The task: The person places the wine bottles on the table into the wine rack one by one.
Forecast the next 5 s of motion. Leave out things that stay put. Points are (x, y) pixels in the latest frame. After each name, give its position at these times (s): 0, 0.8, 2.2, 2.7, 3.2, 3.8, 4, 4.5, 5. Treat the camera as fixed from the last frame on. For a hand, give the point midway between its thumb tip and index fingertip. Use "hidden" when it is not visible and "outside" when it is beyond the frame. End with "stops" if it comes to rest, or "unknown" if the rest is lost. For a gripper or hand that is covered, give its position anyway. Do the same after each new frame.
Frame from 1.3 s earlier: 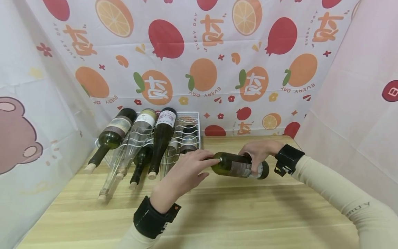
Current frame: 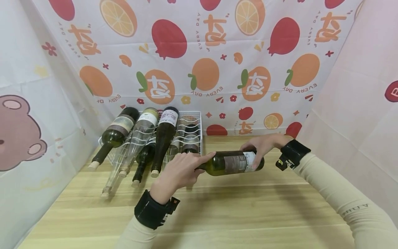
dark green wine bottle with brown label: (230, 163) (224, 152) (197, 128) (190, 126) stops
left hand: (199, 163) (193, 156) (175, 143) (171, 143) (173, 142) (177, 139) stops
right hand: (235, 164) (244, 159) (242, 161) (245, 162) (242, 164) (229, 169) (224, 171) (219, 174) (222, 174)

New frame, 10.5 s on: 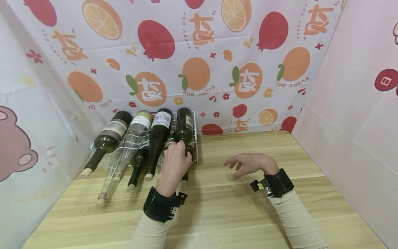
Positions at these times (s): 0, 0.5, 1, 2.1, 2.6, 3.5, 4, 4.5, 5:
left hand: (176, 153) (175, 151) (174, 146) stops

